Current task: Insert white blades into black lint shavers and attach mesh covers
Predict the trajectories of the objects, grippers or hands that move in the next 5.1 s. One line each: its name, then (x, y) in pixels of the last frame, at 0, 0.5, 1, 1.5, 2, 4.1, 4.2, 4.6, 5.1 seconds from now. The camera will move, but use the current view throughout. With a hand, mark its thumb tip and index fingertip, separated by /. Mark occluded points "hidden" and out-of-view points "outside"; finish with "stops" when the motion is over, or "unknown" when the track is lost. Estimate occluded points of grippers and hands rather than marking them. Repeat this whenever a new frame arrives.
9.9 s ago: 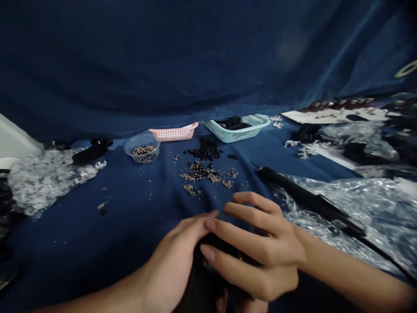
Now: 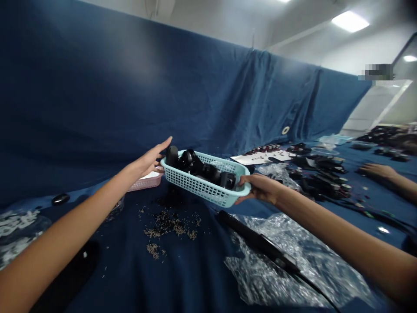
light blue plastic basket: (205, 178) (116, 163) (33, 174) (23, 201) (5, 198) (198, 165) (197, 167) (194, 172) (194, 172)
bunch of black lint shavers: (199, 168) (110, 156) (28, 174) (18, 215) (14, 233) (43, 226) stops
right hand: (230, 175)/(228, 178) (132, 156)/(135, 158) (59, 163)/(69, 157) (63, 190)/(71, 181) (54, 185)/(62, 176) (216, 151)/(218, 151) unknown

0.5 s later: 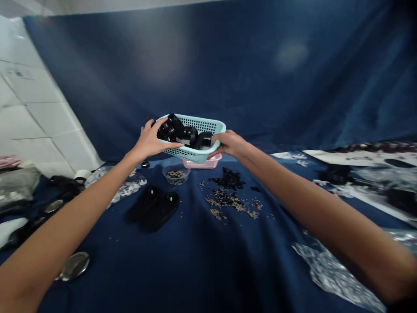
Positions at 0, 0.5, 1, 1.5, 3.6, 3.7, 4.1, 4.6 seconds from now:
light blue plastic basket: (190, 139) (142, 141) (135, 158) (129, 154) (263, 152) (262, 154) (256, 159) (256, 159)
bunch of black lint shavers: (184, 134) (140, 141) (132, 166) (131, 176) (139, 176) stops
right hand: (206, 134)/(206, 136) (156, 135)/(159, 132) (154, 154)/(157, 150) (150, 150)/(153, 145) (295, 138)/(296, 138) unknown

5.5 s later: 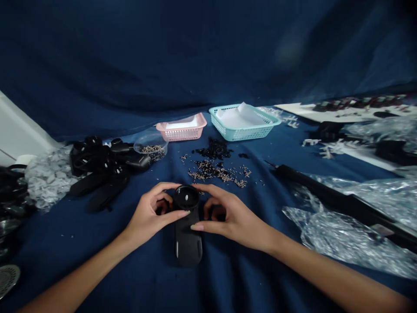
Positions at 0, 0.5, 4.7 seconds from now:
black lint shaver: (188, 226) (189, 245) (188, 215)
left hand: (187, 211)/(180, 189) (179, 211)/(186, 201) (128, 125)/(127, 130)
right hand: (192, 227)/(189, 188) (189, 233)/(186, 195) (201, 236)/(190, 187)

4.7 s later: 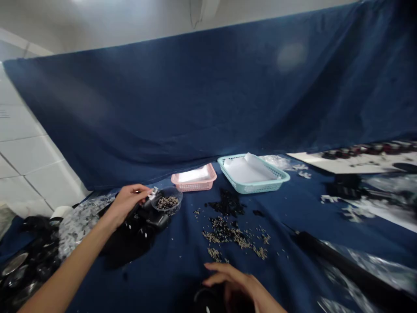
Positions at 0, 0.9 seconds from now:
black lint shaver: (208, 303) outside
white plastic blade: (152, 193) outside
left hand: (153, 188)/(151, 191) (227, 312)/(220, 300)
right hand: outside/(208, 264) outside/(215, 301)

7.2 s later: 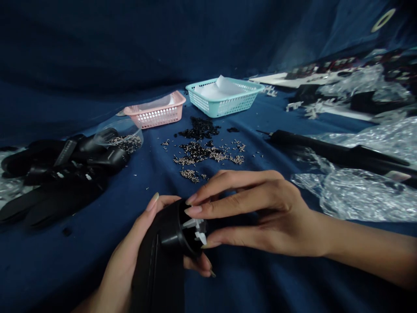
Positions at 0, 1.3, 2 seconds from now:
white plastic blade: (197, 230) (187, 228) (191, 219)
right hand: (210, 247)/(189, 214) (195, 248)/(177, 210) (197, 241)/(183, 208)

